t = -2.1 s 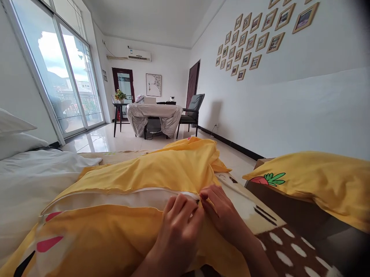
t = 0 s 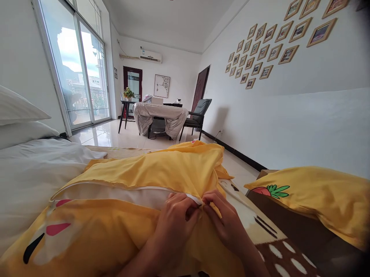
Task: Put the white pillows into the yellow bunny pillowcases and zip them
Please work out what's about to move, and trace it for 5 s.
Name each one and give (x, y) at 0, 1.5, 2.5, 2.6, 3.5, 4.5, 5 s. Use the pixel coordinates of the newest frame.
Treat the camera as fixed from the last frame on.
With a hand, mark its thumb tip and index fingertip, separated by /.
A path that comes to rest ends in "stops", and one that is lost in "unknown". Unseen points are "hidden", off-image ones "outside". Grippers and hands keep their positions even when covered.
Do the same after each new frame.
pillow in yellow bunny pillowcase: (133, 212) (132, 213) (133, 213) (134, 213) (137, 213) (127, 223) (130, 220)
left hand: (196, 209)/(197, 214) (195, 209)/(195, 217) (186, 205)/(190, 216) (185, 205)/(188, 215) (173, 204)/(175, 216) (120, 221)/(127, 232) (115, 213)/(117, 227)
right hand: (206, 204)/(204, 208) (206, 203)/(202, 206) (195, 208)/(190, 205) (194, 207)/(190, 209) (184, 208)/(179, 212) (144, 216)/(140, 223) (138, 213)/(138, 222)

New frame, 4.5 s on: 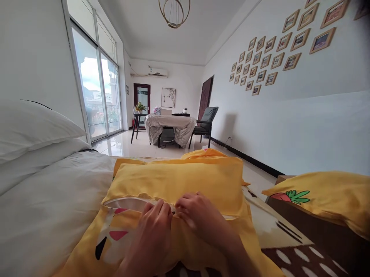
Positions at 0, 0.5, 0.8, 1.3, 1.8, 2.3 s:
pillow in yellow bunny pillowcase: (171, 215) (171, 213) (174, 214) (177, 213) (176, 213) (180, 210)
left hand: (165, 213)/(171, 222) (160, 207)/(163, 218) (151, 206)/(154, 216) (139, 218)/(147, 225) (124, 216)/(128, 225) (107, 208)/(106, 218)
right hand: (182, 211)/(180, 216) (174, 209)/(176, 216) (176, 215)/(177, 218) (154, 216)/(153, 212) (156, 219)/(159, 230) (160, 217)/(164, 230)

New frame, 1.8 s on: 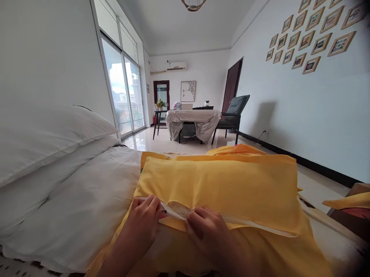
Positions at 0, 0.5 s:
left hand: (157, 210)/(160, 219) (140, 200)/(140, 209)

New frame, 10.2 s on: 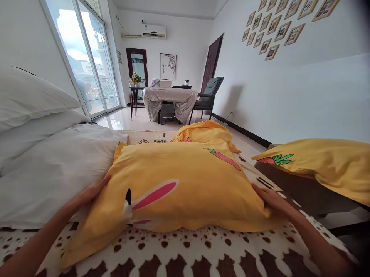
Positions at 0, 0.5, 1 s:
pillow in yellow bunny pillowcase: (176, 187) (178, 205) (179, 187)
right hand: (248, 183)/(249, 196) (257, 199)/(268, 209) (184, 144)/(185, 142)

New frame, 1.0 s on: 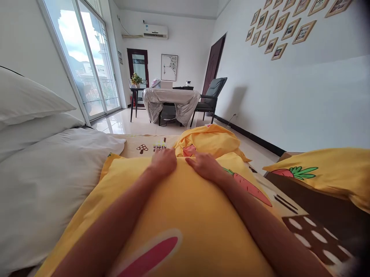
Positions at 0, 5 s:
pillow in yellow bunny pillowcase: (182, 215) (193, 223)
left hand: (172, 156)/(172, 158) (185, 162)/(184, 161)

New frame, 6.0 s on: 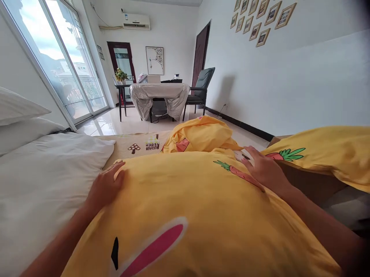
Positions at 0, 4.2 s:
left hand: (130, 171)/(132, 164) (100, 182)/(105, 184)

